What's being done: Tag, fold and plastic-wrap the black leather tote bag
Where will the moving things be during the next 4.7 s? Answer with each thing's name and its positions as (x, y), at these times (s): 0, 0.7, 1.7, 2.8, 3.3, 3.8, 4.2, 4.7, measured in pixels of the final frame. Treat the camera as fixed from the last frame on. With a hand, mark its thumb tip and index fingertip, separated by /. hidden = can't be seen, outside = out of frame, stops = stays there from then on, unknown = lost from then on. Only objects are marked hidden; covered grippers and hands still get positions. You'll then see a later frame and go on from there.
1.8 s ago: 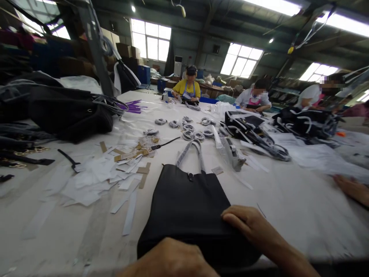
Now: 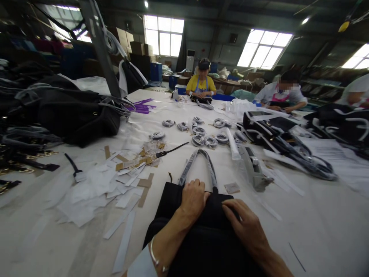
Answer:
black leather tote bag: (195, 239) (199, 239) (198, 232) (198, 231) (198, 232) (199, 233) (204, 232) (206, 245)
left hand: (208, 194)/(203, 189) (178, 173)/(179, 178) (201, 189)/(193, 197) (191, 179)/(186, 192) (188, 176)/(182, 188) (185, 173)/(182, 181) (183, 180)/(180, 176) (185, 177)/(181, 174)
right hand: (224, 207)/(222, 206) (194, 184)/(191, 182) (183, 179)/(178, 181) (183, 168)/(184, 166) (181, 175)/(180, 170) (183, 186)/(181, 189) (197, 175)/(195, 175) (228, 189)/(223, 185)

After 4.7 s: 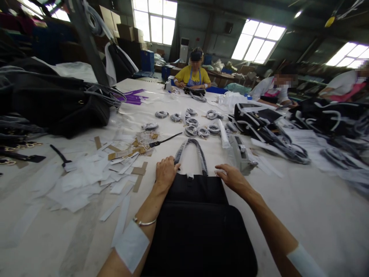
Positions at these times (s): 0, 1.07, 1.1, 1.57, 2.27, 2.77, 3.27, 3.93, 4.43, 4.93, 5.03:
black leather tote bag: (197, 221) (193, 229) (193, 229) (196, 232) (179, 245) (176, 231) (175, 229) (192, 228) (188, 223) (189, 213) (190, 209)
left hand: (178, 164)/(174, 162) (161, 218)/(158, 209) (161, 218)/(158, 209) (160, 223)/(156, 207) (122, 256)/(151, 240) (151, 272)/(146, 251) (142, 254)/(141, 247) (154, 207)/(154, 205) unknown
right hand: (218, 173)/(214, 170) (225, 215)/(227, 198) (229, 215)/(230, 199) (239, 215)/(236, 212) outside/(156, 236) (161, 267)/(151, 230) (158, 274)/(150, 251) (233, 221)/(231, 218) (227, 206)/(227, 210) (223, 199)/(226, 200) (225, 201)/(227, 199)

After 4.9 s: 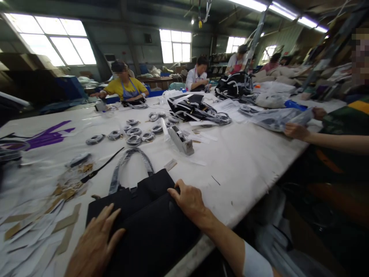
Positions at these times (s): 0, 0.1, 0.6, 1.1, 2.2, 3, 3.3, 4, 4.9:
black leather tote bag: (141, 227) (140, 223) (135, 217) (131, 241) stops
long white roll in clear plastic sleeve: (165, 130) (165, 130) (164, 132) (135, 174) (126, 170) (161, 183) (141, 189) (154, 196) (151, 202)
left hand: (117, 230)/(118, 213) (128, 231)/(130, 209) (134, 223)/(146, 209) (105, 207)/(130, 189) (119, 211)/(128, 193) (76, 212)/(96, 200) (89, 210)/(100, 198) (69, 217)/(89, 206) unknown
right hand: (170, 190)/(175, 188) (171, 190)/(176, 186) (166, 148)/(161, 145) (148, 225)/(145, 220) (127, 220)/(137, 220) (193, 183)/(193, 181) (147, 196)/(147, 181) (129, 209)/(133, 198) (127, 213)/(130, 205)

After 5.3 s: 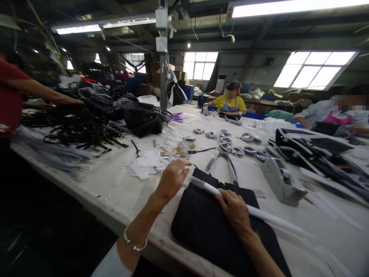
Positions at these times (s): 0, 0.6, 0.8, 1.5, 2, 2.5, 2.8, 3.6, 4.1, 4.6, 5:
long white roll in clear plastic sleeve: (239, 206) (242, 205) (242, 205) (237, 204) (237, 203) (238, 204) (238, 204) (239, 202) (220, 195) (216, 194) (222, 200)
left hand: (189, 171)/(192, 166) (173, 175)/(176, 179) (165, 171)/(166, 174) (169, 169)/(168, 173) (175, 171)/(173, 171) (161, 163)/(161, 163) (153, 161)/(153, 160) (211, 193)/(216, 189) (199, 186)/(202, 187) (187, 182)/(192, 185) (208, 203)/(206, 197)
right hand: (217, 195)/(218, 190) (217, 195)/(217, 189) (217, 195)/(217, 189) (217, 199)/(218, 189) (217, 199)/(218, 189) (217, 199)/(217, 190) (217, 199)/(216, 189) (215, 195)/(215, 187) (241, 203)/(240, 200) (252, 212)/(250, 203) (245, 213)/(247, 206)

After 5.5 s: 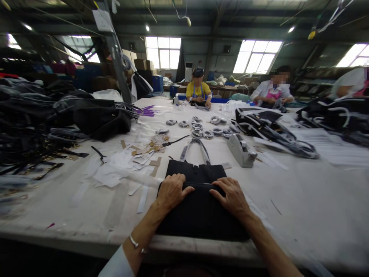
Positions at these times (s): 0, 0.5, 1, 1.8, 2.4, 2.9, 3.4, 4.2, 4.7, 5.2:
black leather tote bag: (199, 201) (200, 201) (199, 201) (199, 203) (202, 203) (202, 206) (199, 200) (197, 189) (197, 187) (197, 190)
left hand: (192, 188)/(184, 184) (189, 183)/(178, 183) (177, 180)/(170, 184) (171, 181)/(170, 182) (172, 181)/(167, 182) stops
right hand: (211, 190)/(212, 184) (213, 184)/(219, 187) (222, 183)/(225, 192) (226, 185)/(230, 193) (242, 198)/(238, 199) (247, 210)/(245, 212) (246, 196)/(239, 190) (231, 191)/(232, 192) (230, 191)/(233, 193) (228, 191)/(227, 189)

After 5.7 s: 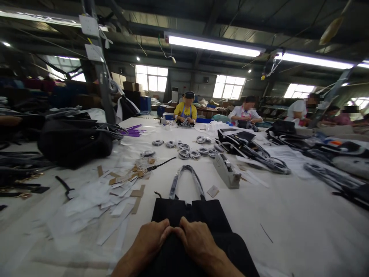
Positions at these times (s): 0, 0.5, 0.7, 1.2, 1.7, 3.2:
black leather tote bag: (193, 242) (196, 248) (194, 233) (187, 207) (185, 204) (188, 207)
left hand: (169, 225)/(167, 232) (164, 225)/(169, 223) (163, 227)/(169, 223) (162, 228)/(165, 229) (139, 174)/(142, 174) (147, 168)/(144, 168)
right hand: (177, 225)/(180, 228) (165, 215)/(156, 215) (164, 227)/(158, 214) (155, 192)/(150, 194) (161, 184)/(157, 188) (164, 180)/(164, 182)

